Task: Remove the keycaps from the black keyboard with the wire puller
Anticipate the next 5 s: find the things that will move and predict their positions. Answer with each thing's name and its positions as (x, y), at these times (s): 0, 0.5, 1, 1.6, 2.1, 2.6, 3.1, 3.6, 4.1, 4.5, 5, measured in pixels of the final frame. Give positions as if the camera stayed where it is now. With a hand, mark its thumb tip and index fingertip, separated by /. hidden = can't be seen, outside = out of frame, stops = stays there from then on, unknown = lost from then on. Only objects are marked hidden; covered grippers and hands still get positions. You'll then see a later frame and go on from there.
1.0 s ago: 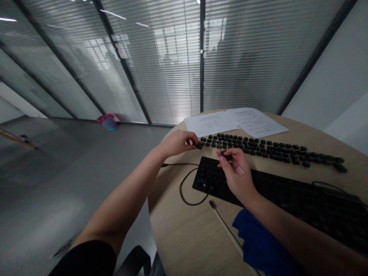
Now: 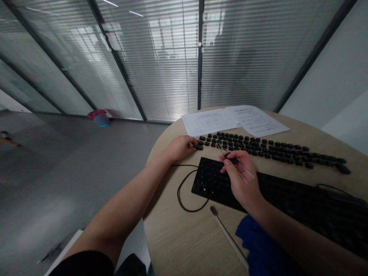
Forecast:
wire keycap puller: (232, 160) (232, 160) (232, 160) (235, 159) (218, 171) (224, 172) (220, 176) (224, 175) (230, 168) (229, 169) (229, 172)
left hand: (194, 149)/(197, 146) (194, 148)/(197, 145) (196, 149)/(197, 145) (207, 149)/(203, 152) (213, 159)/(207, 162) (210, 167)/(207, 163) (210, 168)/(208, 163) (209, 167)/(208, 162) (211, 162)/(211, 157) (213, 172)/(219, 170) (211, 176)/(213, 173)
right hand: (224, 161)/(227, 159) (224, 160)/(227, 159) (223, 160)/(226, 159) (232, 156)/(226, 157) (215, 165)/(214, 173) (218, 171)/(218, 178) (212, 180)/(214, 185) (216, 178)/(217, 183) (229, 162)/(227, 168) (228, 166)/(224, 169) (228, 168)/(221, 174)

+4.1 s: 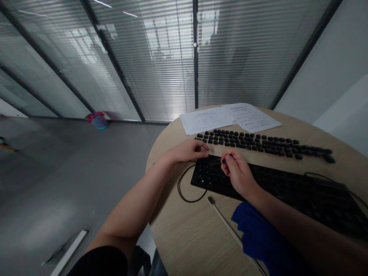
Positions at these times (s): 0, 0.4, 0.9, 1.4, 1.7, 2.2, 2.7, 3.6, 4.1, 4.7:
small black keycap: (210, 162) (211, 160) (206, 162) (203, 149) (198, 137) (199, 139) (202, 141) stops
left hand: (208, 157)/(208, 153) (209, 165)/(215, 164) (208, 169)/(209, 166) (204, 152)/(205, 150) (197, 142)/(200, 138) (199, 140)/(202, 138) (203, 145)/(206, 141) (202, 148)/(205, 146) stops
right hand: (224, 155)/(222, 161) (223, 159)/(219, 162) (223, 161)/(217, 166) (230, 159)/(223, 161) (231, 157)/(225, 159) (229, 157)/(225, 158) stops

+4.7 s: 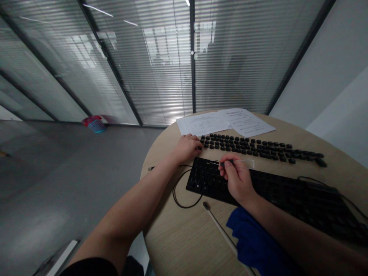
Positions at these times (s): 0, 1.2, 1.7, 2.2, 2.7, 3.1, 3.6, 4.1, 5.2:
wire keycap puller: (224, 165) (221, 169) (221, 169) (217, 175) (226, 169) (230, 168) (226, 171) (226, 172) (231, 167)
small black keycap: hidden hidden hidden hidden (213, 176) (215, 171) (212, 173) (210, 174) (204, 151)
left hand: (199, 151)/(202, 148) (214, 168)/(216, 165) (216, 166)/(218, 164) (214, 166)/(217, 163) (215, 166)/(218, 164) (210, 162)/(215, 159) (212, 178)/(215, 177) (211, 180)/(211, 178) (202, 153)/(208, 151)
right hand: (223, 162)/(219, 163) (214, 169)/(215, 176) (213, 170)/(216, 178) (207, 182)/(212, 187) (225, 163)/(223, 170) (228, 161)/(225, 169) (226, 165)/(219, 172) (225, 166)/(220, 173) (231, 161)/(225, 166)

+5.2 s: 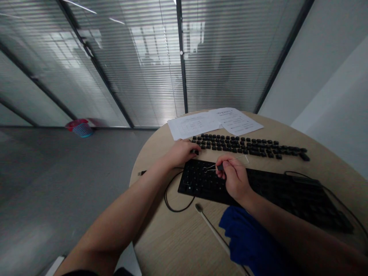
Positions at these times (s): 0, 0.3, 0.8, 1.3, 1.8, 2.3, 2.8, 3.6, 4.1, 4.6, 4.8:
wire keycap puller: (221, 167) (220, 168) (220, 168) (219, 168) (221, 166) (216, 159) (217, 170) (219, 172) (220, 172) (217, 179) (220, 180)
left hand: (194, 155)/(200, 152) (194, 155)/(200, 152) (195, 154)/(198, 154) (196, 152)/(196, 150) (187, 140)/(187, 143) (191, 159)/(193, 160) (192, 167)/(192, 162) stops
right hand: (221, 161)/(215, 167) (220, 162)/(214, 168) (220, 162)/(213, 168) (219, 162)/(213, 168) (221, 161)/(216, 166) (212, 156)/(212, 160) (209, 174)/(212, 181) (211, 172)/(214, 179) (212, 172)/(214, 181) (208, 185)/(213, 190) (212, 184)/(215, 190)

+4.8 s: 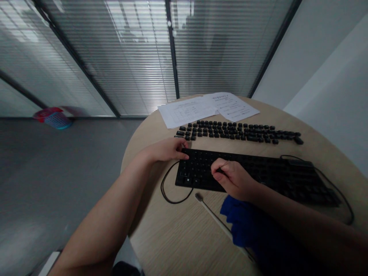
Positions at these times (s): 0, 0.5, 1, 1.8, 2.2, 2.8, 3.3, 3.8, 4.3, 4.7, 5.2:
wire keycap puller: (220, 169) (225, 168) (223, 164) (224, 164) hidden hidden hidden hidden hidden (235, 160) (232, 166)
small black keycap: hidden (207, 172) (202, 160) (199, 155) (204, 163) (207, 142) (199, 139) stops
left hand: (188, 158)/(187, 151) (187, 158)/(187, 151) (201, 163)/(205, 162) (196, 159)/(200, 156) (202, 166)/(207, 165) (182, 147)/(185, 148) (181, 152)/(182, 154) (183, 151)/(182, 153) (182, 150)/(183, 153) (187, 153)/(187, 150) (187, 154)/(188, 151)
right hand: (212, 173)/(215, 179) (220, 164)/(217, 170) (223, 163)/(214, 167) (225, 165)/(215, 169) (208, 167)/(203, 161) (209, 144)/(207, 142) (200, 141)/(199, 139) (199, 140)/(198, 137) (218, 124)/(213, 129) (234, 146)/(231, 161) (227, 158)/(227, 167)

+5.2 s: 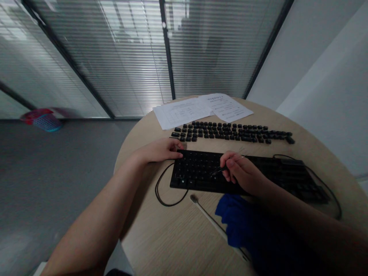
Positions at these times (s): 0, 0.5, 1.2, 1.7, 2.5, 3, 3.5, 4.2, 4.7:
wire keycap puller: (226, 167) (229, 167) (225, 166) (225, 168) (226, 169) (227, 169) (219, 168) (215, 168) hidden
small black keycap: hidden hidden hidden hidden hidden (210, 173) (203, 162) (200, 154) (202, 156)
left hand: (182, 156)/(183, 152) (199, 164)/(203, 158) (198, 174)/(206, 162) (199, 174)/(207, 162) (198, 174)/(207, 160) (199, 174)/(207, 161) (202, 166)/(206, 164) (201, 161)/(200, 156) (200, 164)/(205, 159)
right hand: (221, 159)/(222, 168) (218, 169)/(218, 175) (218, 162)/(219, 170) (214, 170)/(217, 178) (214, 173)/(216, 179) (226, 163)/(222, 171) (228, 174)/(216, 176) (226, 187)/(211, 179) (226, 170)/(211, 163)

